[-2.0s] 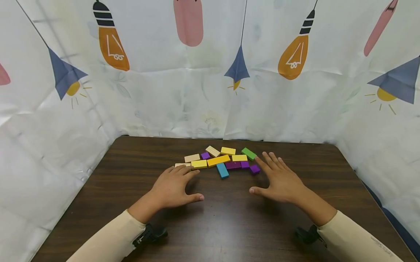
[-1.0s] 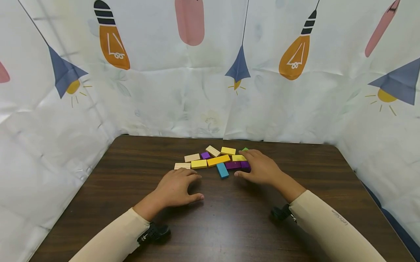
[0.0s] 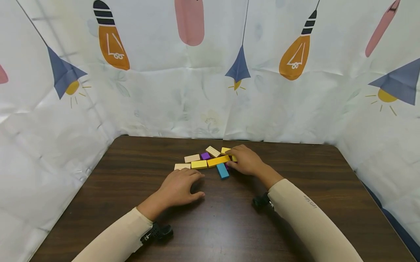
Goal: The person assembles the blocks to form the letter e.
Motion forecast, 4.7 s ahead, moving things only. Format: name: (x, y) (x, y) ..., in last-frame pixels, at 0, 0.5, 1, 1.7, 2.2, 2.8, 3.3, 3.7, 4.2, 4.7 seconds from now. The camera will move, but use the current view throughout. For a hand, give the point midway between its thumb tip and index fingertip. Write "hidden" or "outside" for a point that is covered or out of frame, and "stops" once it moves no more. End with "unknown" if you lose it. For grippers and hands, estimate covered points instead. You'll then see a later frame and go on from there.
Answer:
long orange block: (219, 160) (219, 160) (218, 160) (218, 160) (220, 160) (226, 170) (226, 180) (225, 187) (223, 193) (221, 195)
left hand: (197, 187) (196, 188) (197, 188) (196, 187) (197, 184) (199, 187) (200, 188) (202, 190) (205, 194) (208, 197)
right hand: (220, 160) (217, 160) (216, 160) (214, 162) (217, 163) (224, 174) (224, 185) (223, 192) (220, 198) (219, 200)

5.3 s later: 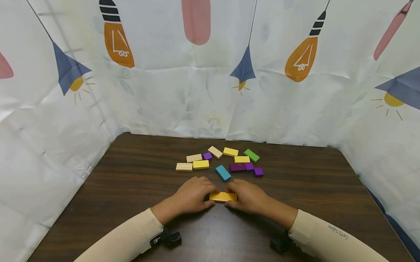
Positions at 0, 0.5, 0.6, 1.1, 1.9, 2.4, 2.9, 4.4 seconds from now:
dark purple rectangular block: (238, 167) (238, 167) (238, 167) (238, 167) (236, 167) (236, 168) (237, 170) (243, 194)
right hand: (220, 202) (223, 195) (224, 192) (228, 179) (230, 171) (230, 172) (232, 173) (238, 198)

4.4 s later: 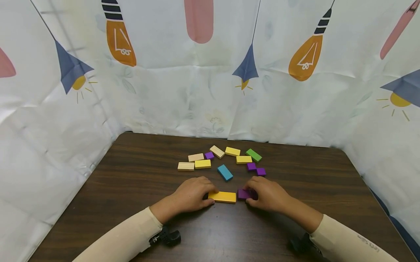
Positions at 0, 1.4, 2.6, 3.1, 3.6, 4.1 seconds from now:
right hand: (240, 199) (235, 203) (230, 200) (230, 199) (240, 174) (248, 159)

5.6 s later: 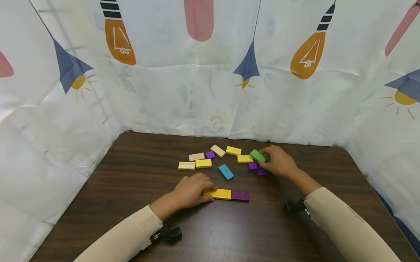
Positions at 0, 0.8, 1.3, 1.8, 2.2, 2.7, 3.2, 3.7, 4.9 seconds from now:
green block: (258, 156) (251, 172) (247, 178) (245, 181) (245, 182) (244, 182) stops
right hand: (254, 159) (247, 177) (243, 183) (241, 184) (242, 185) (242, 185) (240, 195) (240, 193) (231, 176)

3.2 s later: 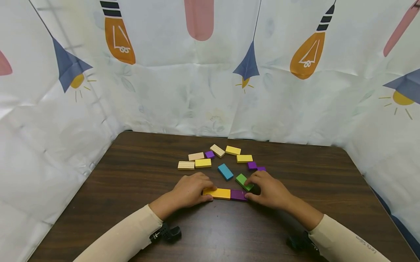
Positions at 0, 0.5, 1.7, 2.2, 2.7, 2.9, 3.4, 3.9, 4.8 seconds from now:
right hand: (240, 195) (239, 193) (231, 175) (220, 175) (219, 173) (220, 172) stops

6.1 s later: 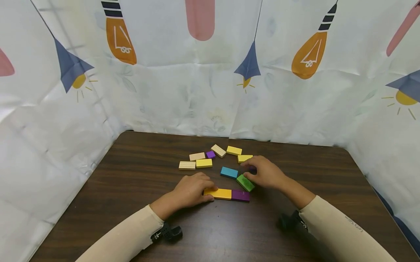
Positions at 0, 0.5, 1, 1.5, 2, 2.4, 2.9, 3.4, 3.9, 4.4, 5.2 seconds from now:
yellow block: (244, 158) (244, 158) (245, 158) (236, 156) (220, 163) (213, 165) (211, 169) stops
right hand: (237, 173) (240, 161) (239, 159) (230, 157) (213, 164) (206, 168) (203, 172) (204, 170) (204, 173) (205, 169) (226, 184)

